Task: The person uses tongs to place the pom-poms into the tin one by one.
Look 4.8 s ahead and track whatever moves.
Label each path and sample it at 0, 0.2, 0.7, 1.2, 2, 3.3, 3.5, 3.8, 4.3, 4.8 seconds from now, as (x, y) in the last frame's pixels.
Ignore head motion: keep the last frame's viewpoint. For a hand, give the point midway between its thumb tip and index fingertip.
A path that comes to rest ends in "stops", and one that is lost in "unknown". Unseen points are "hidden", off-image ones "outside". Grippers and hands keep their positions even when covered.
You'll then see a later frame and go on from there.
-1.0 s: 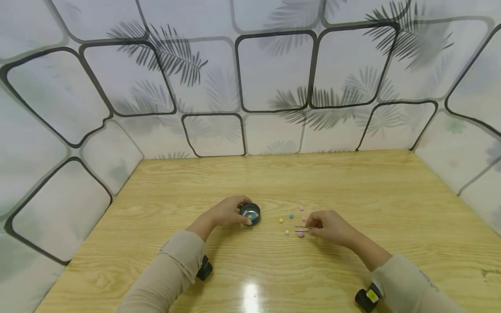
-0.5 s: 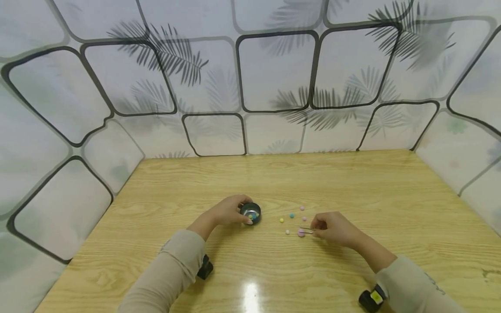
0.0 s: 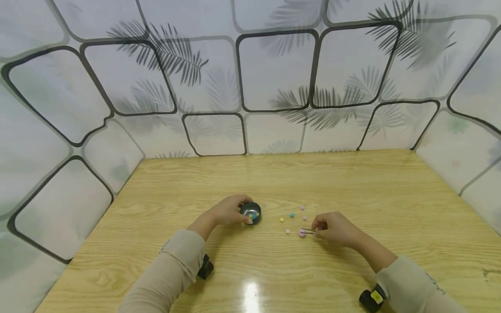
small metal tongs: (308, 230) (309, 232) (309, 232) (309, 229) (295, 218) (263, 208) (262, 208) (262, 208) (261, 209) (268, 208)
large pink pom-pom: (302, 234) (302, 234) (302, 235) (302, 232) (287, 220) (256, 209) (255, 209) (254, 209) (248, 211) (248, 211)
right hand: (312, 233) (312, 234) (312, 235) (312, 231) (298, 219) (266, 210) (264, 210) (264, 210) (263, 210) (271, 210)

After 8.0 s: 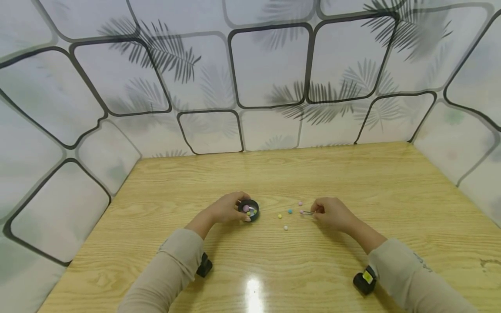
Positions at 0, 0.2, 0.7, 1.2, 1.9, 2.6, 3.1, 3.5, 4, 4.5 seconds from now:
small metal tongs: (308, 212) (307, 212) (297, 212) (286, 210) (273, 209) (262, 209) (259, 208) (259, 208) (263, 207) (278, 202)
small lilac pom-pom: (301, 213) (300, 212) (290, 210) (279, 209) (266, 208) (255, 208) (252, 207) (252, 211) hidden hidden
right hand: (312, 215) (311, 214) (302, 214) (290, 212) (277, 211) (265, 210) (262, 209) (262, 208) (265, 208) (281, 205)

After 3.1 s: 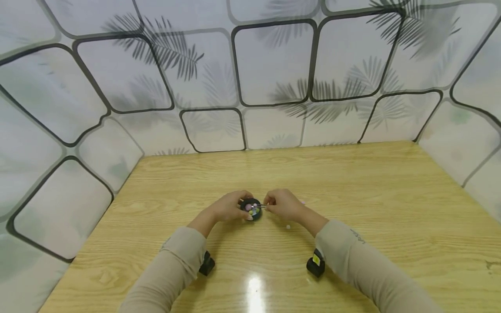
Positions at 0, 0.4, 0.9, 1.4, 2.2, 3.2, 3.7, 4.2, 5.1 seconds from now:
small metal tongs: (261, 206) (261, 206) (265, 205) (280, 201) (300, 199) (310, 204) (310, 204) (305, 202) (283, 201)
small lilac pom-pom: (303, 202) (303, 202) (303, 202) (303, 202) (303, 202) (303, 202) (303, 203) (298, 201) (276, 201)
right hand: (265, 207) (264, 207) (267, 206) (284, 204) (304, 202) (314, 206) (315, 205) (309, 204) (286, 204)

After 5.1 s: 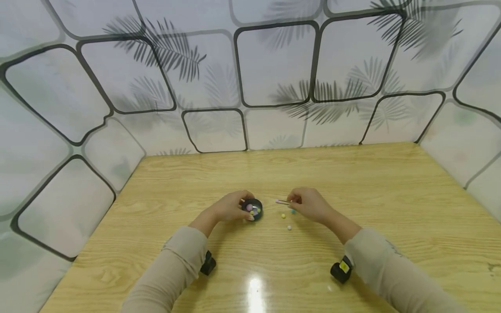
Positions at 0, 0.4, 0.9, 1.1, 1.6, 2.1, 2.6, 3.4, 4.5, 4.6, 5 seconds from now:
small metal tongs: (284, 202) (274, 204) (266, 205) (264, 206) (263, 205) (267, 205) (277, 203) (297, 207) (301, 212) (300, 211) (292, 207)
small lilac pom-pom: (277, 201) (267, 202) (258, 205) (257, 205) (256, 208) hidden hidden hidden hidden hidden hidden
right hand: (288, 205) (277, 205) (269, 207) (267, 207) (266, 207) (270, 207) (282, 206) (301, 209) (305, 213) (304, 213) (295, 209)

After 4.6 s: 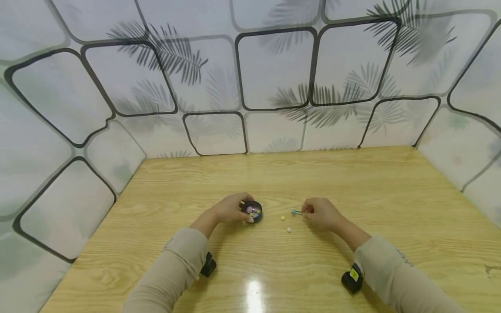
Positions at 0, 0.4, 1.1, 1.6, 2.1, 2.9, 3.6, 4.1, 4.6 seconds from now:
small metal tongs: (300, 212) (292, 209) (277, 206) (269, 209) (266, 209) (263, 208) (276, 209) (286, 210) (291, 214)
small blue pom-pom: (294, 212) (285, 209) (270, 206) (262, 208) (259, 209) stops
right hand: (303, 214) (295, 210) (280, 208) (271, 210) (268, 209) (267, 210) (280, 210) (289, 212) (294, 215)

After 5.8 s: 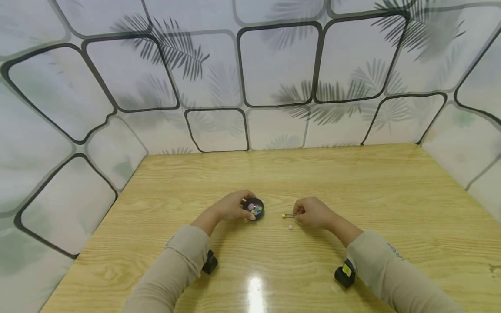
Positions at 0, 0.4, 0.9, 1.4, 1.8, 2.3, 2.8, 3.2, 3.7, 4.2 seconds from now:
small metal tongs: (290, 216) (289, 213) (283, 211) (270, 206) (264, 205) (263, 205) (263, 206) (271, 208) (285, 211) (292, 217)
small yellow pom-pom: (283, 216) (282, 213) (275, 210) (262, 206) (256, 205) stops
right hand: (295, 217) (294, 215) (286, 212) (274, 208) (267, 207) (265, 207) (266, 207) (276, 209) (288, 212) (296, 217)

